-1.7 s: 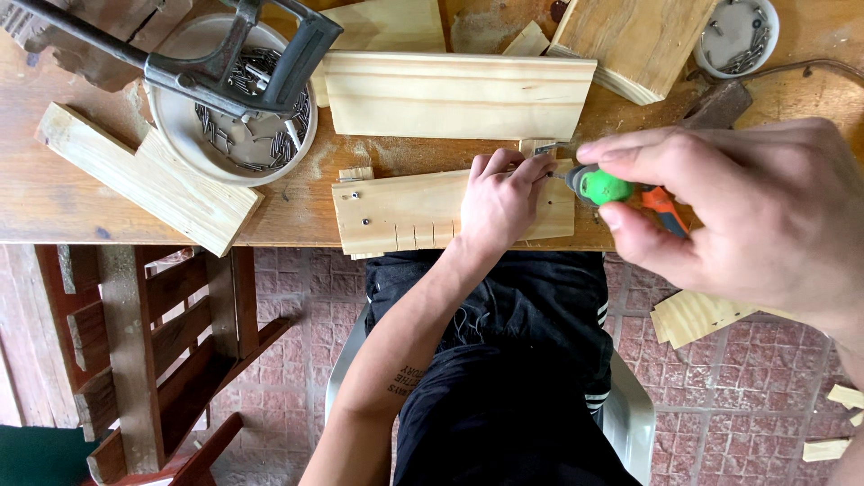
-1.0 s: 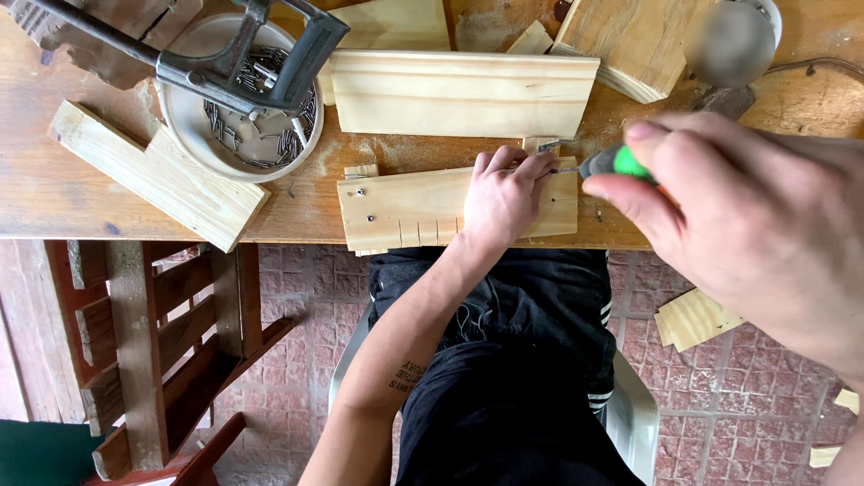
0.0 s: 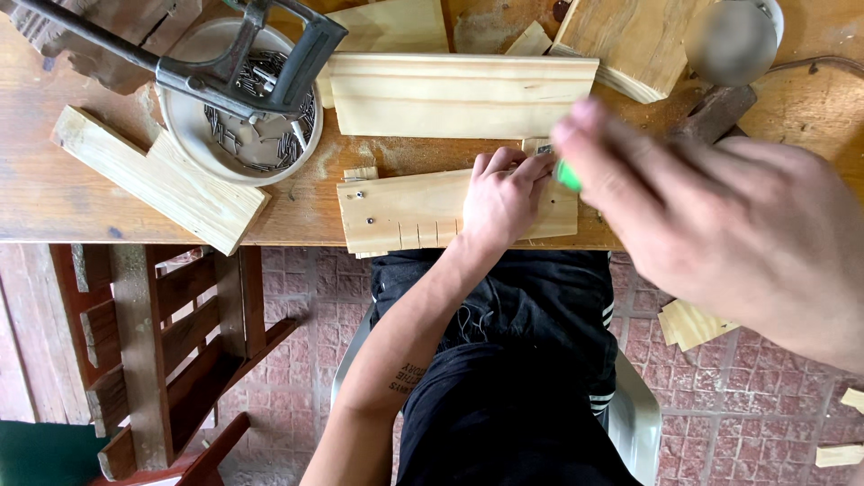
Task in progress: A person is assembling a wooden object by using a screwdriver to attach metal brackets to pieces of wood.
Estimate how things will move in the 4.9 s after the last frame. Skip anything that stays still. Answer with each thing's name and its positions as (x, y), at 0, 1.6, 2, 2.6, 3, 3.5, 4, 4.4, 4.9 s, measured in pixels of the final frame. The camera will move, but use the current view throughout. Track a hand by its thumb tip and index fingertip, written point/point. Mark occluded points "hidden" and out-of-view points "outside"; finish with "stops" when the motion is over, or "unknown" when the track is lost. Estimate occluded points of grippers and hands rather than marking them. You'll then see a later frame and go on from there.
green and black screwdriver: (568, 174) hidden hidden (691, 201) (680, 206) (699, 206) (659, 203) (659, 184) (631, 187)
notched wooden board with screws and metal brackets: (456, 211) (478, 178) (445, 209) (456, 216) (457, 214) (478, 208) stops
left hand: (554, 175)/(554, 161) (480, 205)/(549, 143) (490, 248)/(552, 171) (538, 234)/(542, 185) (545, 269)/(545, 181) (575, 246)/(567, 187) (578, 193)/(568, 185) stops

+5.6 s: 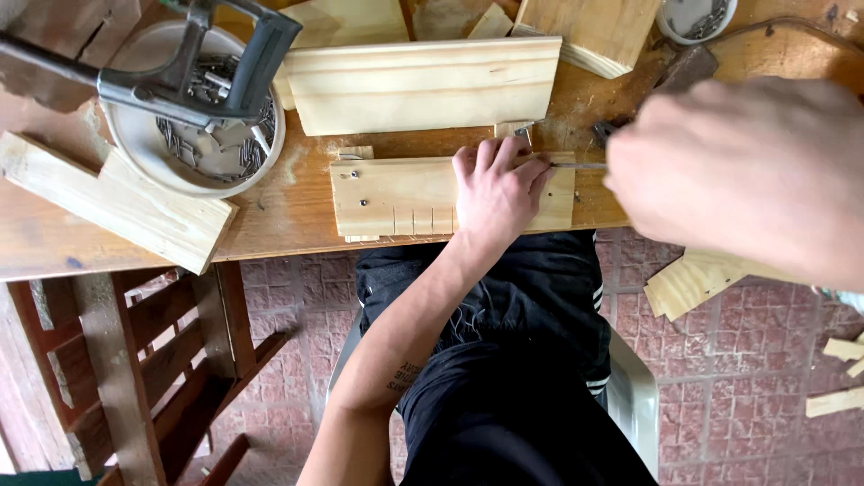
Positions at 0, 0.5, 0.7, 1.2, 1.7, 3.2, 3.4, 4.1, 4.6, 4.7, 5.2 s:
green and black screwdriver: (594, 166) (632, 145) (649, 131) (694, 133) (640, 113) (667, 128) (637, 189) (784, 140) (793, 154) (794, 164) (706, 177)
notched wooden board with screws and metal brackets: (452, 194) (454, 188) (455, 184) (454, 183) (454, 184) (453, 184) (452, 186) (452, 182) (473, 157) (467, 187) (461, 192)
left hand: (552, 165)/(542, 160) (556, 160)/(544, 160) (557, 157)/(545, 156) (558, 154)/(548, 149) (557, 154)/(547, 153) (531, 172)/(530, 146) (531, 170)/(543, 149) (480, 227)/(529, 151) (488, 215)/(529, 128) (506, 245)/(543, 147) (499, 253)/(540, 175)
right hand: (668, 161)/(697, 171) (689, 71)/(659, 156) (740, 72)/(668, 138) (804, 91)/(698, 119) (715, 65)/(654, 116) (650, 140)/(619, 167) (687, 188)/(628, 156) outside/(846, 128) outside outside (821, 166)/(759, 189)

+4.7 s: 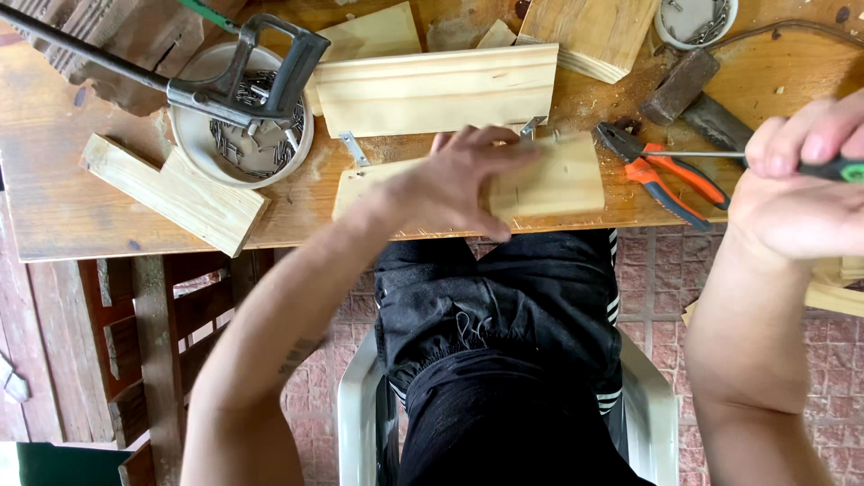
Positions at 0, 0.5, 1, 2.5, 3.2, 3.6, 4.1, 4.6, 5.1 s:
green and black screwdriver: (769, 159) (673, 165) (657, 166) (617, 146) (590, 152) (559, 106) (550, 129) (610, 136) (651, 166)
left hand: (502, 239)/(539, 151) (505, 257)/(543, 182) (509, 252)/(539, 183) (536, 189)/(536, 160) stops
right hand: outside/(842, 155) (770, 148)/(721, 175) (755, 144)/(706, 168) (675, 133)/(657, 112) (597, 142)/(672, 141) (611, 50)/(624, 112) (603, 111)/(637, 147) (615, 150)/(601, 185) (759, 170)/(691, 148)

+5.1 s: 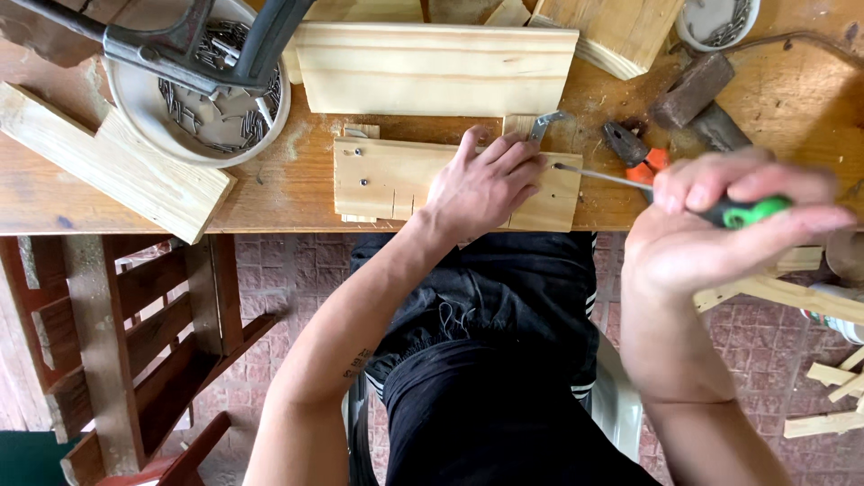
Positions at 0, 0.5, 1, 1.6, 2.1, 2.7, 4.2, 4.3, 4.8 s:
green and black screwdriver: (695, 201) (757, 191) (789, 186) (739, 174) (724, 168) (732, 168) (695, 144) (691, 159) (684, 160)
notched wooden board with screws and metal brackets: (458, 184) (462, 195) (478, 157) (477, 161) (464, 158) (473, 188) stops
left hand: (538, 182)/(541, 160) (489, 242)/(536, 174) (458, 196)/(518, 142) (468, 200)/(520, 145) (490, 212)/(538, 131) (510, 248)/(546, 174) (523, 232)/(547, 174) stops

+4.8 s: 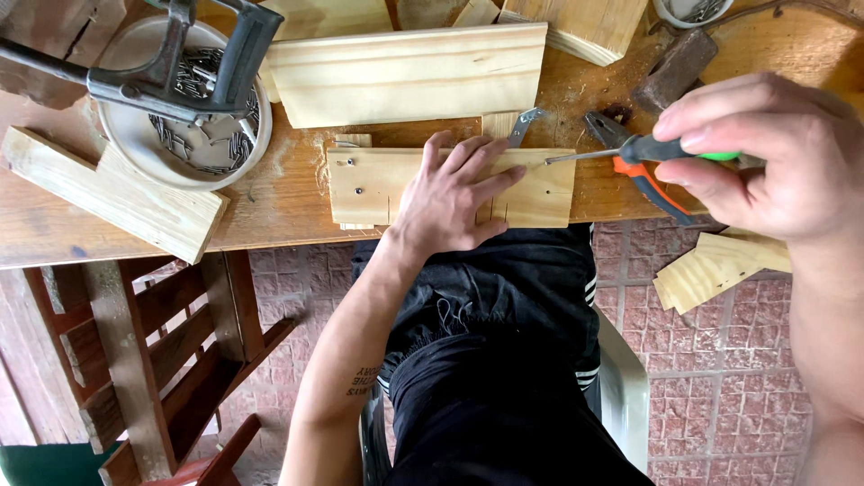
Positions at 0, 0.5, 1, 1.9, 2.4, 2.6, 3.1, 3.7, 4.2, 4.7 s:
green and black screwdriver: (641, 150) (643, 153) (627, 158) (600, 153) (598, 160) (617, 162) (602, 150) (586, 172) (606, 138) (572, 172)
left hand: (503, 227)/(521, 172) (504, 227)/(523, 171) (505, 226)/(521, 171) (518, 182)/(518, 170) stops
right hand: (654, 169)/(686, 147) (652, 173)/(681, 152) (630, 175)/(657, 149) (657, 132)/(693, 157) (653, 140)/(699, 148) (656, 156)/(705, 149) (685, 122)/(691, 148) (636, 187)/(672, 190) (619, 132)/(689, 136) (645, 181)/(669, 188)

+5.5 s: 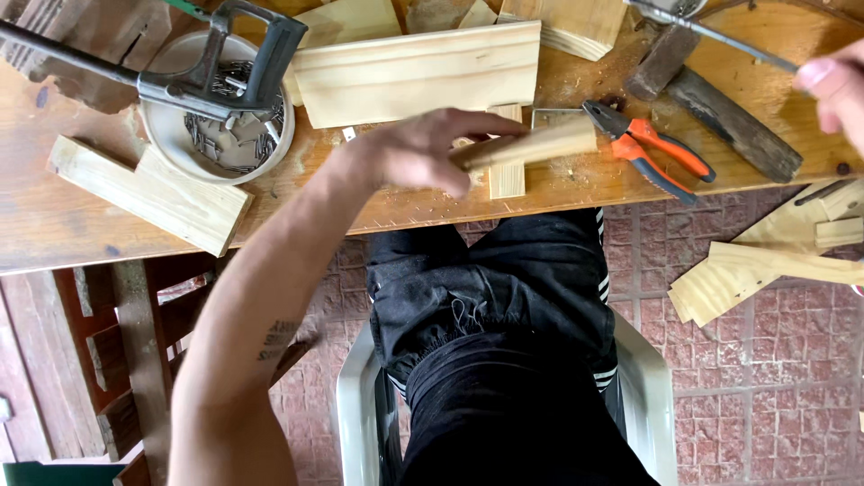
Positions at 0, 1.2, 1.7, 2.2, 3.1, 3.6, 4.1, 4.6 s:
green and black screwdriver: (756, 54) (671, 138) stops
notched wooden board with screws and metal brackets: (473, 157) (438, 160) (443, 161) (445, 164) (445, 162) (445, 158) (436, 161) (430, 165)
small metal screw: hidden hidden hidden hidden hidden outside (576, 116) (521, 154)
left hand: (455, 194)/(526, 133) (462, 204)/(507, 137) (506, 203)/(513, 143) (487, 206)/(514, 148) (486, 205)/(514, 149) (493, 200)/(516, 144) (494, 203)/(506, 144) (477, 210)/(499, 149)
right hand: (802, 68)/(810, 98) (563, 117)/(569, 109) outside outside (657, 9)/outside outside (578, 118)/(579, 109) (529, 151)/(531, 158)

